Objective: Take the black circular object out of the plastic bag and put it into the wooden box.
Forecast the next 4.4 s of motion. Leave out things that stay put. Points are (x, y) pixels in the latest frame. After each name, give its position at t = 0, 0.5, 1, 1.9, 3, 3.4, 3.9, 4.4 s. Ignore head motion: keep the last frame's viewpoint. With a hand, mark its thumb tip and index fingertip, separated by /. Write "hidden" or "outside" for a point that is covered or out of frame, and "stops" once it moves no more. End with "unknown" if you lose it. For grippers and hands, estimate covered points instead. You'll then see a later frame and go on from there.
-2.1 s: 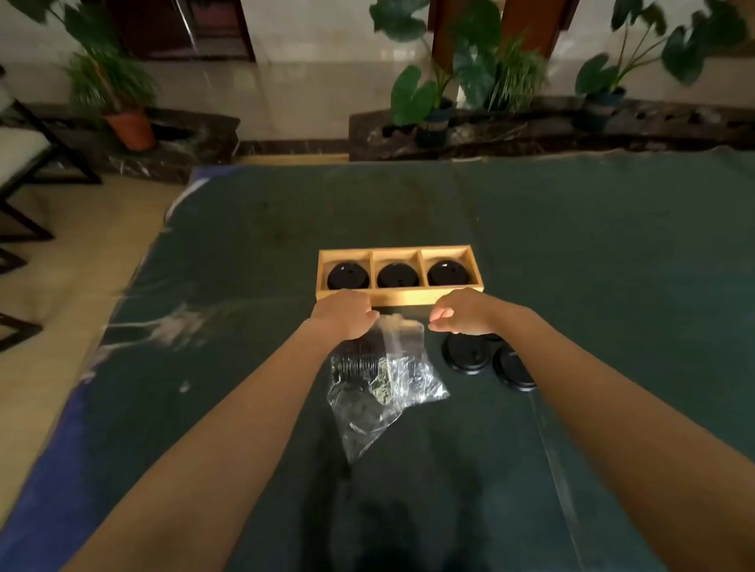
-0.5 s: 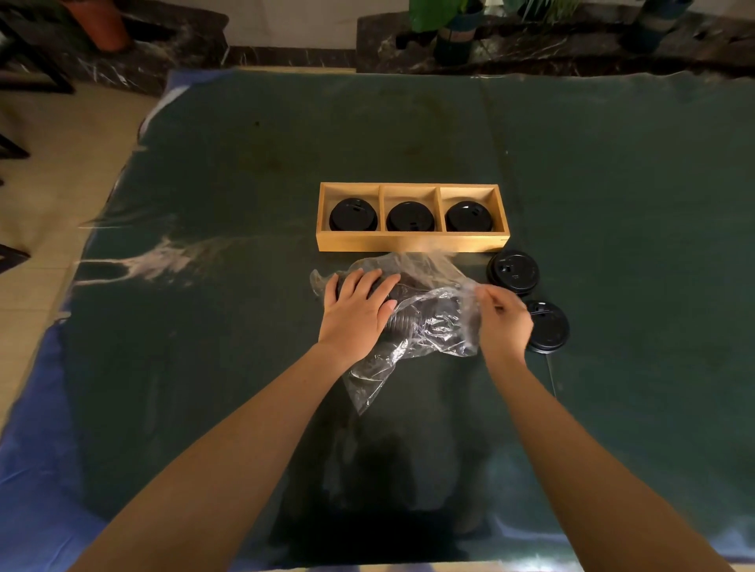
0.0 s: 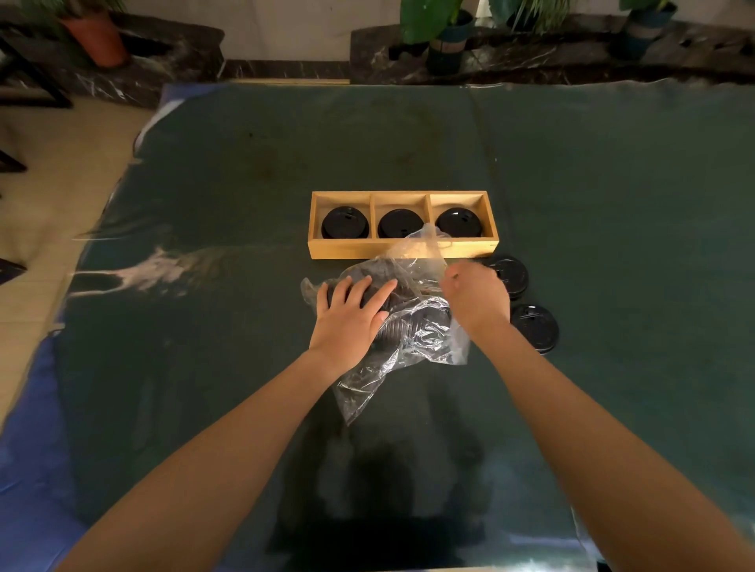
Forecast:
clear plastic bag: (399, 318) (416, 330) (419, 327) (414, 314) (412, 319) stops
stack of black cup lids: (415, 321) (415, 321) (415, 321) (411, 317) (439, 325) (434, 328) (440, 337) (442, 334)
left hand: (380, 310)/(387, 279) (373, 320)/(378, 293) (376, 313)/(376, 294) (383, 322)/(375, 299) (385, 322)/(389, 302) stops
right hand: (455, 271)/(455, 273) (510, 321)/(515, 322) (517, 300)/(503, 295) (398, 345)/(390, 282) (449, 367)/(457, 295) (447, 356)/(451, 316) (443, 367)/(443, 320) (444, 366)/(434, 319)

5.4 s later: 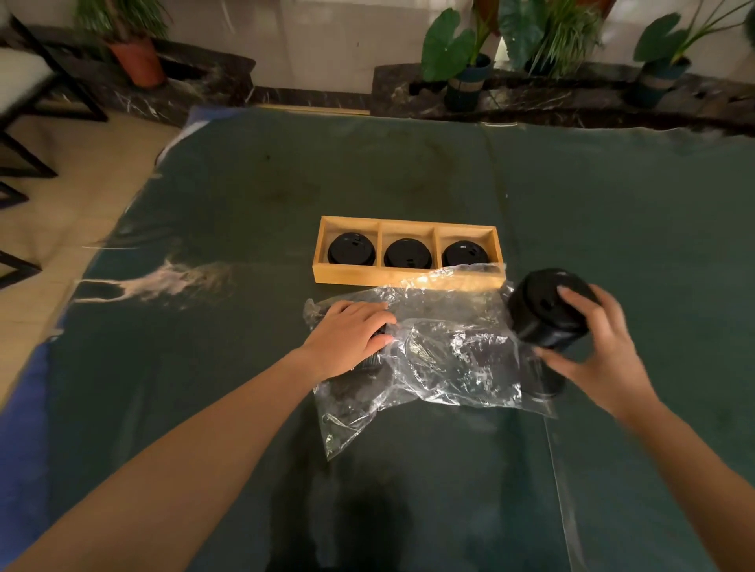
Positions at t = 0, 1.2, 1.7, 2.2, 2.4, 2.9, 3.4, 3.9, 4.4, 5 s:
clear plastic bag: (425, 348) (412, 342) (406, 348) (424, 343) (413, 351) (418, 345) (414, 342) (418, 347) (419, 346) (417, 352)
stack of black cup lids: (550, 309) (345, 240) stops
stack of black cup lids: (372, 351) (372, 351) (372, 351) (372, 351) (372, 351) (372, 351) (367, 333) (384, 340) (388, 340) (406, 350)
left hand: (387, 335)/(390, 321) (390, 323)/(388, 308) (390, 330)/(381, 293) (387, 336)/(376, 303) (382, 339)/(375, 308) (377, 322)/(371, 293) (358, 314)/(352, 284) (349, 314)/(352, 295) (357, 325)/(355, 304) (362, 332)/(360, 311)
right hand: (536, 350)/(558, 284) (346, 240)/(350, 219) (356, 240)/(359, 208) (543, 329)/(533, 321) (505, 360)/(500, 356) (393, 368)/(387, 306) (347, 361)/(357, 292) (372, 366)/(373, 308) (389, 362)/(386, 305) (398, 390)/(413, 335)

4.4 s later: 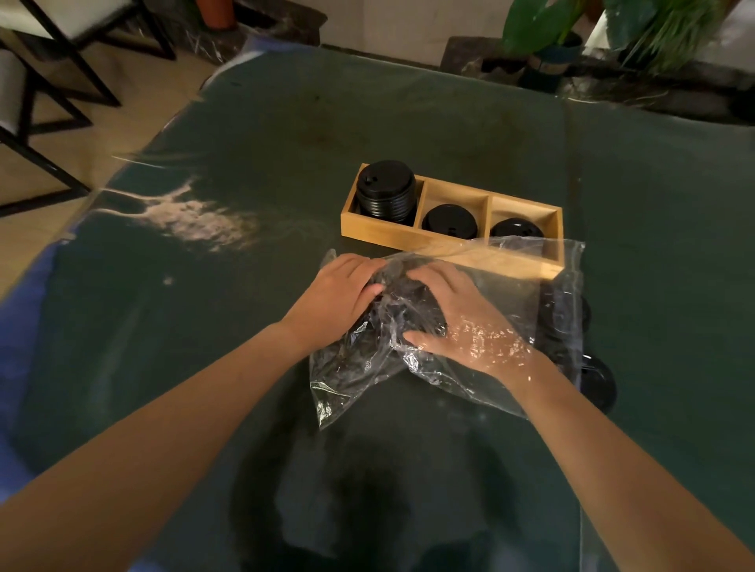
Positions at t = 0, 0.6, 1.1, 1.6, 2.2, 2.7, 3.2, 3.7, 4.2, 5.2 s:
clear plastic bag: (446, 324) (442, 330) (436, 330) (447, 322) (430, 326) (432, 331) (444, 328) (443, 330) (425, 316) (441, 338)
stack of black cup lids: (410, 309) (429, 327) (477, 335) (618, 222) (451, 200) (449, 207) stops
short stack of black cup lids: hidden hidden hidden hidden hidden hidden hidden (364, 305) (358, 296) (400, 335)
left hand: (378, 285)/(381, 263) (382, 295)/(384, 272) (387, 290)/(392, 266) (393, 285)/(395, 268) (395, 290)/(394, 275) (400, 291)/(400, 258) (367, 274)/(394, 247) (362, 277)/(382, 248) (343, 278)/(357, 227) (360, 337)/(366, 296)
right hand: (406, 335)/(416, 269) (411, 371)/(441, 312) (456, 376)/(488, 312) (571, 271)/(642, 199) (436, 227)/(463, 190) (444, 227)/(467, 189) (587, 261)/(576, 257) (389, 337)/(391, 281) (331, 319)/(344, 253) (394, 350)/(401, 304)

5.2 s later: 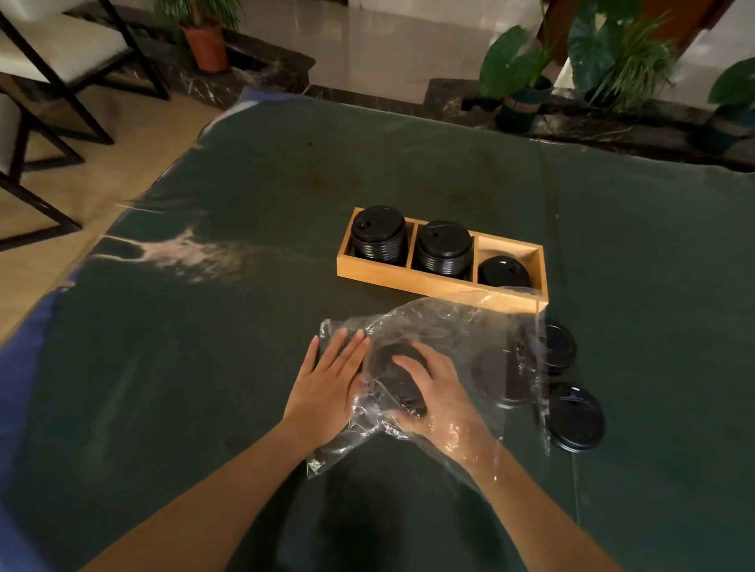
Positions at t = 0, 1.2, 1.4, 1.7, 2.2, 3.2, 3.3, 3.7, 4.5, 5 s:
clear plastic bag: (436, 377) (441, 388) (440, 389) (439, 382) (428, 378) (392, 361) stops
short stack of black cup lids: (398, 375) (511, 256) (505, 258) (503, 268) (515, 268) stops
black cup lid: (503, 376) (503, 376) (503, 376) (503, 376) (503, 376) (503, 376) (520, 378) (515, 382) (559, 347) hidden
black cup lid: (573, 416) (573, 416) (573, 416) (573, 416) (573, 416) (574, 421) (571, 419) (570, 421) (632, 362) (551, 346)
left hand: (359, 379)/(363, 338) (352, 404)/(364, 342) (355, 401)/(363, 340) (361, 397)/(367, 341) (364, 354)/(366, 346) (551, 403)/(548, 348) (522, 406)/(521, 351) (515, 404)/(512, 355) (561, 370)/(545, 312) (546, 369)/(549, 329)
right hand: (392, 391)/(397, 345) (501, 273)/(519, 239) (491, 277)/(509, 246) (498, 272)/(510, 253) (512, 276)/(516, 261) (550, 433)/(577, 389) (551, 433)/(578, 390) (550, 438)/(576, 393) (606, 371)/(642, 339) (535, 365)/(550, 321)

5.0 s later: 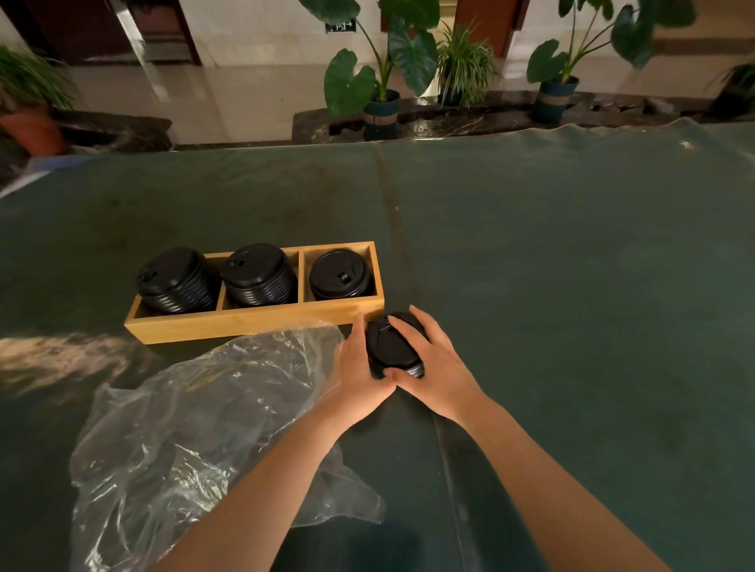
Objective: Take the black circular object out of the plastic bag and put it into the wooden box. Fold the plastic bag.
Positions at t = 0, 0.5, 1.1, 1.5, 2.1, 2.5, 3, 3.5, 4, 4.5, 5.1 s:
clear plastic bag: (206, 442) (206, 442) (206, 442) (206, 442) (206, 442) (206, 442) (206, 442) (272, 422) (240, 400) (213, 347) outside
black cup lid: (395, 343) (406, 344) (345, 257) (337, 259) (339, 267) (326, 265) (328, 266) (328, 266) (328, 266) hidden hidden
left hand: (397, 370)/(389, 325) (393, 341)/(385, 331) (333, 264)/(330, 251) (327, 267)/(321, 252) (332, 267)/(324, 262) (367, 243)/(360, 222) (159, 318)/(178, 304) (213, 367)/(206, 371) (176, 368)/(168, 376) (68, 335)/(73, 351) outside
right hand: (386, 370)/(390, 316) (395, 371)/(410, 317) (344, 293)/(359, 243) (332, 285)/(343, 248) (337, 279)/(349, 252) (348, 294)/(350, 263) (386, 255)/(386, 228) (224, 485)/(223, 512) (282, 424)/(303, 435) (337, 365)/(301, 373) (304, 289)/(244, 326)

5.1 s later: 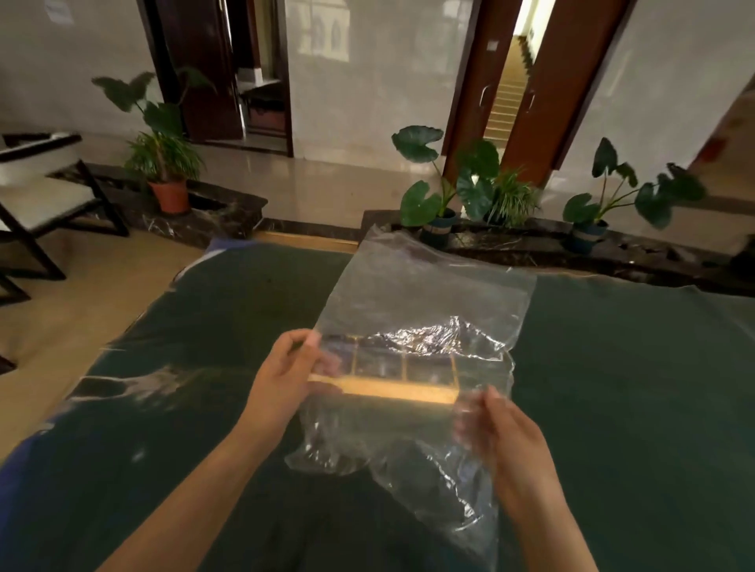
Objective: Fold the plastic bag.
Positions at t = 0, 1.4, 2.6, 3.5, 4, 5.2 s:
clear plastic bag: (413, 377) (380, 338) (395, 402) (388, 445) (385, 411) (392, 384)
left hand: (315, 337)/(324, 339) (304, 287)/(324, 273) (292, 362)/(316, 366) (274, 325)/(301, 343) (276, 299)/(286, 315) (311, 370)/(321, 343)
right hand: (485, 390)/(459, 399) (507, 400)/(466, 406) (489, 357)/(464, 374) (522, 356)/(520, 402) (505, 339)/(495, 349) (474, 386)/(468, 373)

